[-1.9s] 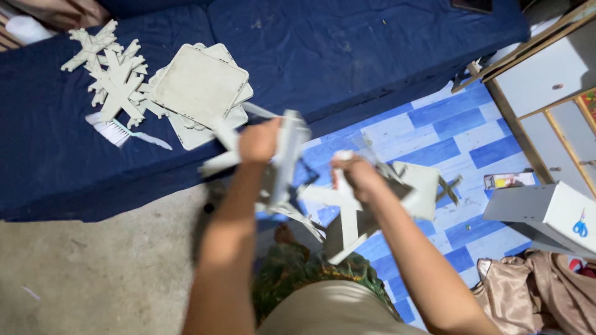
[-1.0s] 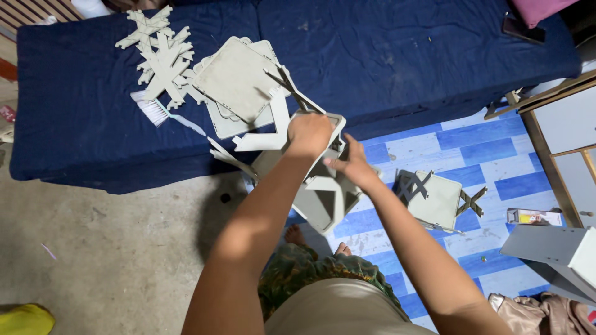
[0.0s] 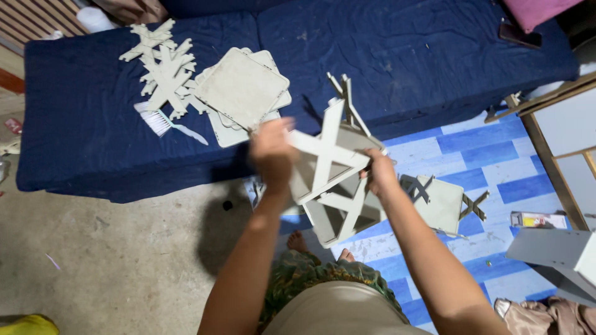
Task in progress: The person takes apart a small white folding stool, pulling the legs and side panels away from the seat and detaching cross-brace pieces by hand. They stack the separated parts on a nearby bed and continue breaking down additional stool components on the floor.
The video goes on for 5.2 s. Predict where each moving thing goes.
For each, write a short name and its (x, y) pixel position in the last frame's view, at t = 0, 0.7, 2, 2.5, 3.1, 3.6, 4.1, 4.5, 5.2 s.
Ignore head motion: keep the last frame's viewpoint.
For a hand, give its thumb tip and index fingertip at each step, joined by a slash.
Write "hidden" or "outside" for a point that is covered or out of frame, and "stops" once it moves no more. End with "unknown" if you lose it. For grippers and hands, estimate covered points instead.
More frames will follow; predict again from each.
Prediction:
white square tray with attached cross legs: (340, 214) (316, 204) (251, 187) (252, 191) (270, 188) (299, 181) (286, 198) (263, 200) (243, 188)
white square plastic panel: (331, 169) (347, 145) (311, 177) (311, 183) (324, 190) (349, 185) (341, 215) (314, 210) (302, 198)
white X-shaped cross brace: (327, 150) (322, 98) (347, 169) (348, 180) (360, 196) (385, 202) (372, 211) (344, 213) (345, 186)
white X-shaped cross brace: (347, 102) (374, 91) (332, 140) (330, 151) (356, 161) (391, 171) hidden hidden hidden
white X-shaped cross brace: (313, 152) (418, 137) (348, 204) (343, 211) (350, 225) (375, 232) (368, 256) (339, 260) (338, 243)
left hand: (283, 128)/(287, 126) (295, 147)/(295, 135) (313, 170)/(299, 151) (314, 178)/(302, 162) (324, 189)/(313, 173) (350, 191)/(340, 169) (358, 175)/(339, 176) (324, 173)/(315, 174) (299, 193)/(289, 157)
right hand: (369, 150)/(363, 155) (404, 142)/(392, 147) (314, 171)/(309, 152) (321, 183)/(322, 163) (330, 188)/(334, 180) (358, 190)/(362, 183) (342, 208)/(341, 203) (314, 200)/(313, 204) (334, 186)/(335, 182)

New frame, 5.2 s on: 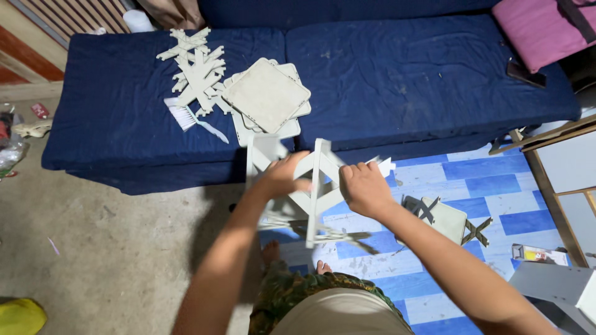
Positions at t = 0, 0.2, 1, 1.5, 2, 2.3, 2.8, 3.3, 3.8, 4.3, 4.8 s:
white square tray with attached cross legs: (261, 177) (272, 166) (258, 160) (203, 199) (271, 120) (293, 95) stops
white square plastic panel: (315, 193) (327, 185) (412, 190) (415, 157) (403, 146) (387, 144) (330, 139) (259, 152) (222, 145) (190, 138) (196, 198)
white X-shaped cross brace: (357, 184) (368, 170) (502, 186) (514, 146) (488, 148) (458, 155) (398, 134) (445, 153) (391, 156) (330, 130) (290, 119)
white X-shaped cross brace: hidden hidden (445, 200) (430, 175) (419, 157) (414, 148) (364, 124) (310, 137) (271, 137) (254, 131) (238, 173)
white X-shaped cross brace: (346, 237) (365, 233) (415, 246) (452, 255) (425, 241) (396, 230) (359, 209) (290, 217) (263, 214) (232, 215) (249, 237)
left hand: (312, 187)/(305, 154) (300, 199)/(300, 150) (325, 170)/(345, 135) (236, 125)/(235, 82) (250, 80)/(227, 53) (279, 89)/(253, 55) (351, 116)/(338, 86) (276, 142)/(273, 111) (215, 114)/(217, 97) (183, 119)/(192, 98) (185, 177)/(183, 159)
right hand: (346, 183)/(348, 179) (359, 172)/(360, 167) (507, 220)/(496, 153) (501, 167)/(513, 116) (467, 168)/(483, 122) (444, 170)/(455, 132) (387, 149)/(384, 105) (426, 160)/(437, 144) (375, 179)/(383, 126) (314, 150)/(300, 91) (267, 135)/(279, 107)

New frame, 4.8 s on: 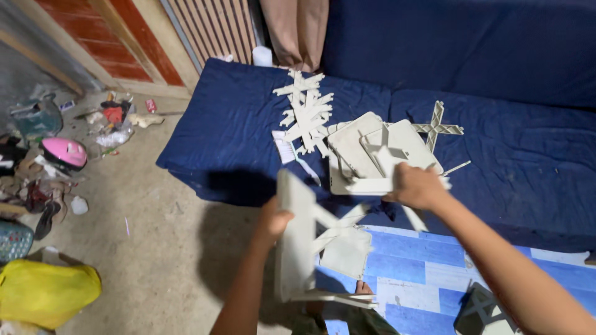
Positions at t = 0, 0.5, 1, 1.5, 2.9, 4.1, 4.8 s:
white square plastic panel: (294, 237) (294, 248) (328, 209) (390, 221) (458, 253) (454, 280) (454, 280)
white X-shaped cross brace: (402, 186) (317, 124) (314, 131) stops
white X-shaped cross brace: (340, 226) (340, 214) (404, 188) (427, 186) (432, 224) (410, 248) (409, 251)
white X-shaped cross brace: (337, 298) (349, 291) (385, 274) (387, 305) (423, 299) (398, 305) (404, 306)
left hand: (290, 214)/(292, 196) (279, 231)/(275, 221) (310, 195)/(309, 180) (341, 212)/(341, 203) (438, 232)/(462, 219) (476, 230)/(467, 230) (469, 228)/(467, 235)
right hand: (384, 200)/(403, 176) (340, 133)/(345, 104) (464, 156)/(454, 160) (452, 215)/(443, 211) (453, 215)/(449, 205) (476, 189)/(469, 211) (461, 194)/(465, 217)

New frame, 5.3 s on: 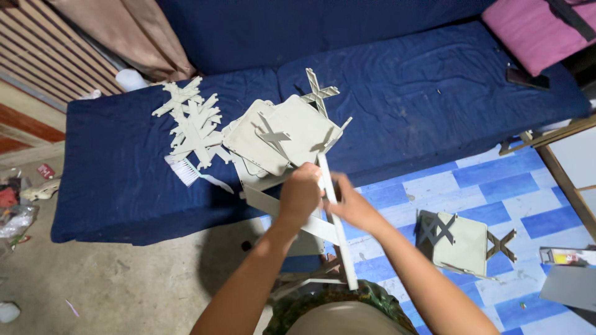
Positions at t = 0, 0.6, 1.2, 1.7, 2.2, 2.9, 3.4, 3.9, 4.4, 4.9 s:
white square plastic panel: (337, 221) (370, 223) (437, 233) (424, 216) (395, 203) (389, 216) (377, 216) (359, 217) (357, 216) (361, 203)
white X-shaped cross brace: (291, 212) (323, 183) (331, 205) (330, 201) (303, 194) (312, 210) (305, 204) (293, 186) (290, 192) (288, 184)
white X-shaped cross brace: (305, 279) (297, 278) (230, 313) (231, 310) hidden hidden hidden hidden hidden hidden
left hand: (318, 170)/(319, 173) (326, 185)/(349, 140) (338, 228)/(418, 158) (328, 218)/(404, 158) (314, 191)/(376, 124) (321, 222)/(353, 161) (308, 212)/(336, 149) (301, 204)/(335, 139) (291, 211)/(325, 144) (295, 189)/(322, 127)
right hand: (325, 203)/(328, 172) (373, 252)/(369, 204) (433, 297)/(415, 277) (430, 275)/(414, 269) (399, 288)/(365, 276) (381, 134)/(393, 149) (385, 139)/(377, 118) (405, 308)/(351, 281) (368, 279)/(326, 297) (368, 260)/(373, 267)

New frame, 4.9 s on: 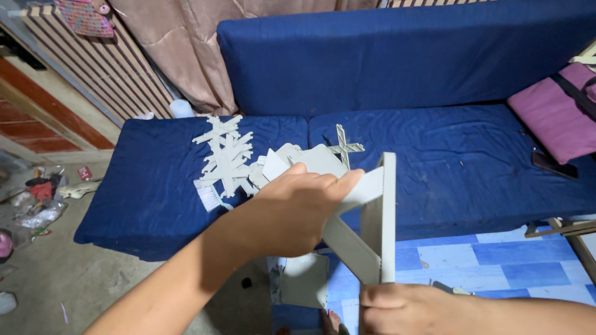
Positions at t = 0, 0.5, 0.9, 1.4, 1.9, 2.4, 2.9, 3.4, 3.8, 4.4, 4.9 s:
white square plastic panel: (380, 244) (374, 251) (382, 255) (380, 256) (377, 251) (350, 255) (351, 231) (361, 222) (385, 280) (447, 278) (473, 274)
white X-shaped cross brace: (317, 212) (315, 212) (326, 241) (326, 251) (239, 214) (206, 179) (229, 175) stops
white X-shaped cross brace: hidden (287, 326) (300, 323) outside (316, 315) (291, 318) (304, 195) (334, 185) (370, 217) (403, 224) (404, 234)
left hand: (320, 219)/(353, 167) (317, 223)/(354, 179) (324, 241)/(359, 193) (332, 258)/(353, 214) (243, 220)/(258, 182) (224, 187)/(205, 156) (277, 242)/(306, 227) (337, 218)/(346, 222) (340, 229)/(351, 207) (419, 235)/(431, 219) (413, 243)/(440, 225)
right hand: (380, 305)/(384, 314) (455, 166)/(415, 155) (400, 160)/(392, 188) (381, 177)/(382, 202) (386, 143)/(386, 164) (386, 152)/(378, 180) (423, 175)/(417, 189) (367, 250)/(355, 230) (399, 272)/(370, 262) (440, 316)/(443, 286) (450, 329)/(443, 295)

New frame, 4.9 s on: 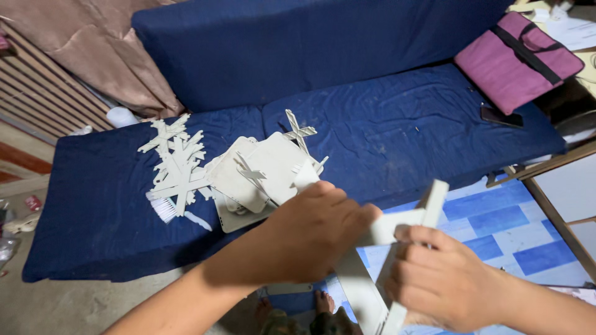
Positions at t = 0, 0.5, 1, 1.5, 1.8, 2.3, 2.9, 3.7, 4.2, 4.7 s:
white square plastic panel: (408, 261) (385, 266) (377, 252) (372, 244) (379, 249) (375, 230) (375, 228) (351, 251) (324, 228) (248, 225)
white X-shaped cross brace: (337, 233) (309, 242) (295, 235) (298, 243) (298, 255) (299, 227) (300, 214) (233, 229) (143, 206) (118, 176)
left hand: (348, 239)/(370, 217) (327, 238)/(351, 212) (323, 229)/(343, 199) (312, 222)/(336, 196) (316, 233)/(340, 207) (316, 214)/(335, 184) (317, 202)/(331, 177) (289, 244)/(294, 214) (183, 220)/(178, 208) (264, 247)/(270, 257)
right hand: (394, 320)/(385, 285) (401, 198)/(406, 203) (404, 206)/(406, 185) (368, 332)/(330, 309) (387, 330)/outside (366, 322)/(381, 320) (387, 325)/(377, 299) (331, 240)/(342, 241) (332, 185)/(337, 201) (252, 193)/(261, 208)

